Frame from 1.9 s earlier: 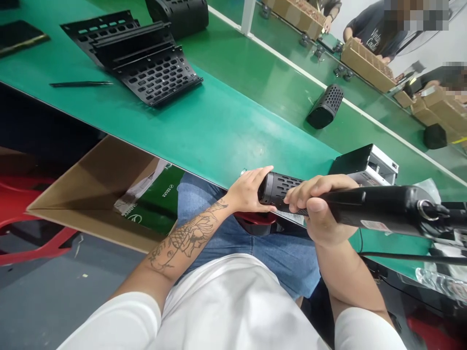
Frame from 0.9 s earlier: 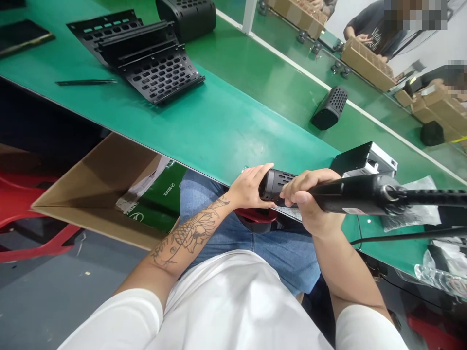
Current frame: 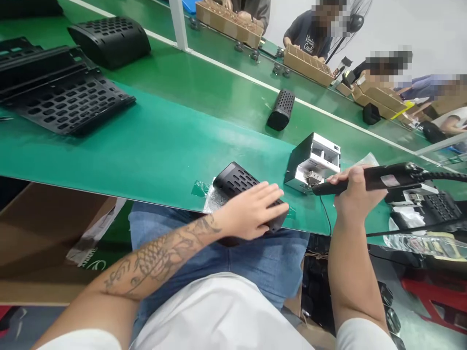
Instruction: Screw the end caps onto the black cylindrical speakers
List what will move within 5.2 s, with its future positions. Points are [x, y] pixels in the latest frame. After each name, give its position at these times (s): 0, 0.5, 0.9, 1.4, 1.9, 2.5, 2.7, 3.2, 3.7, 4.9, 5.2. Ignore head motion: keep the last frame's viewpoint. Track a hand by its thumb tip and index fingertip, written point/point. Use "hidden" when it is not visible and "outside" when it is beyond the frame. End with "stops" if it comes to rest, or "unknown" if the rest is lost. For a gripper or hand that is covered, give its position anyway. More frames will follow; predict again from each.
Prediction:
black electric screwdriver: [369, 180] [365, 210] [348, 206] [339, 202] [352, 189] [365, 178] [355, 206] [315, 198] [306, 202] [374, 176] [365, 179]
left hand: [268, 227]/[283, 210] [270, 212]/[266, 176] [269, 211]/[265, 176] [268, 211]/[265, 176] [270, 212]/[266, 177] [256, 217]/[265, 179] [252, 213]/[264, 180] [255, 212]/[264, 180] [255, 212]/[264, 179] [230, 214]/[236, 171] [231, 215]/[231, 176]
right hand: [355, 165]/[355, 173] [344, 211]/[340, 202] [315, 204]/[318, 201] [301, 206]/[309, 202] [336, 189]/[334, 186] [348, 167]/[350, 174] [352, 198]/[351, 193] [275, 206]/[281, 196] [261, 211]/[270, 203] [354, 165]/[360, 167] [346, 169]/[350, 173]

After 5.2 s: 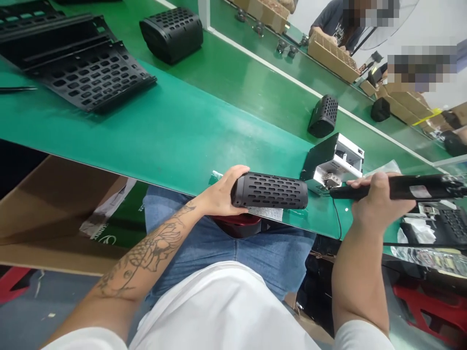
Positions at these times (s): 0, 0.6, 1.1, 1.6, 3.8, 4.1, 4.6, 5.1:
black electric screwdriver: [398, 189] [333, 209] [299, 185] [299, 198] [375, 212] [429, 244] [402, 221] [382, 216]
black cylindrical speaker: [270, 192] [264, 195] [258, 192] [257, 194] [289, 91] stops
black cylindrical speaker: [171, 34] [171, 34] [171, 34] [171, 34] [235, 106] [265, 184] [264, 190] [264, 190]
left hand: [246, 208]/[250, 169] [248, 210]/[251, 172] [248, 210]/[251, 174] [249, 210]/[251, 174] [215, 127]/[196, 97] [234, 202]/[231, 162] [236, 207]/[237, 169] [236, 207]/[237, 169]
right hand: [376, 175]/[381, 180] [274, 211]/[281, 197] [248, 194]/[263, 192] [245, 204]/[260, 198] [394, 215]/[377, 210] [448, 248]/[426, 236] [362, 214]/[363, 209] [331, 213]/[342, 209]

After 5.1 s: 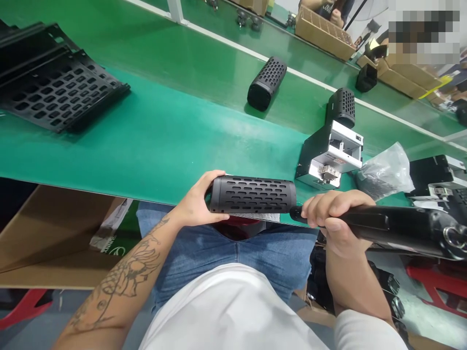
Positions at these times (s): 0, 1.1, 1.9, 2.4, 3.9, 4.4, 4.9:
black electric screwdriver: [379, 225] [413, 184] [340, 227] [333, 226] [316, 245] [274, 229] [265, 212]
black cylindrical speaker: [252, 195] [252, 197] [231, 203] [228, 205] [226, 213] [206, 212] [206, 213]
right hand: [322, 222]/[333, 217] [387, 167]/[386, 176] [282, 229]/[292, 216] [267, 229]/[282, 221] [243, 257]/[255, 226] [209, 244]/[226, 216] [189, 245]/[222, 215]

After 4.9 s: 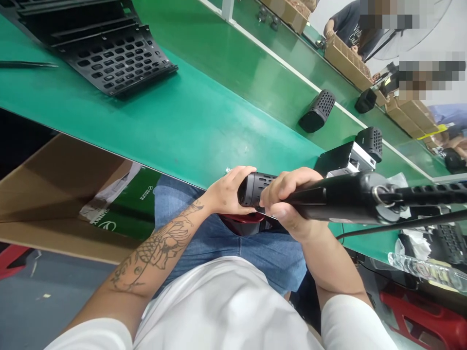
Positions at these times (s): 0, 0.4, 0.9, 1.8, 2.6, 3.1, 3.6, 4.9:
black electric screwdriver: [332, 198] [320, 206] [438, 194] [458, 246] [412, 226] [418, 226] [408, 194] [383, 214]
left hand: [256, 210]/[256, 173] [254, 207]/[254, 171] [255, 234]/[246, 206] [283, 211]/[302, 184] [286, 208]/[302, 183] [288, 208]/[302, 182] [286, 209]/[301, 181] [275, 203]/[291, 177]
right hand: [261, 214]/[277, 198] [257, 232]/[275, 207] [412, 172]/[409, 181] [427, 244]/[421, 235] [361, 219]/[368, 218] [378, 221]/[381, 216] [391, 178]/[391, 185] [318, 209]/[333, 208]

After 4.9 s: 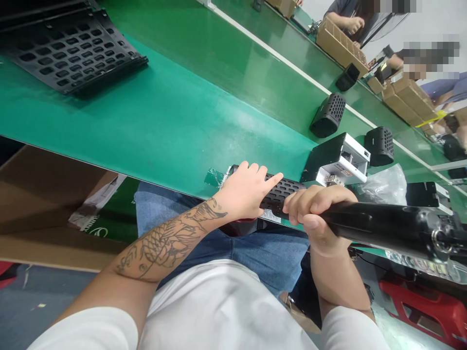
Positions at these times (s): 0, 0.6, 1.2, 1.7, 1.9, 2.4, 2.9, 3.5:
black electric screwdriver: [372, 225] [418, 196] [436, 208] [374, 238] [331, 214] [306, 202] [311, 218] [340, 194]
black cylindrical speaker: [266, 192] [280, 192] hidden hidden hidden [179, 204] [160, 187] [286, 139]
left hand: [264, 204]/[280, 176] [262, 203]/[279, 176] [267, 210]/[277, 176] [243, 209]/[249, 167] [243, 210]/[249, 168] [245, 211]/[251, 169] [244, 212]/[248, 170] [231, 174]/[225, 138]
right hand: [298, 217]/[316, 216] [398, 175]/[406, 182] [413, 185]/[409, 197] [282, 231]/[297, 216] [257, 211]/[271, 200] [241, 211]/[261, 204] [240, 230]/[255, 216] [363, 176]/[341, 183]

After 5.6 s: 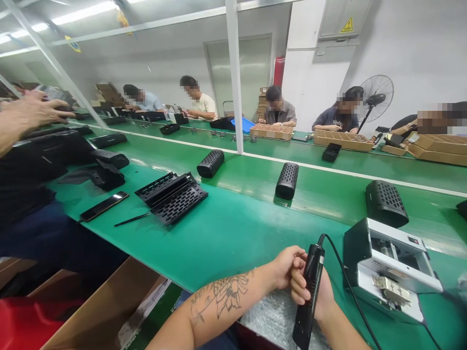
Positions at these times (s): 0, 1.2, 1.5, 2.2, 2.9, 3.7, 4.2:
black electric screwdriver: [309, 295] [305, 279] [304, 279] [305, 279] [307, 279] [306, 275] [453, 318]
black cylindrical speaker: [211, 162] [211, 162] [211, 162] [211, 162] [211, 162] [223, 164] [270, 234]
right hand: [301, 257]/[295, 267] [314, 248]/[303, 269] [314, 248]/[303, 269] [314, 248]/[303, 269] [314, 249]/[301, 252] [309, 254]/[301, 254] [441, 306]/[415, 284]

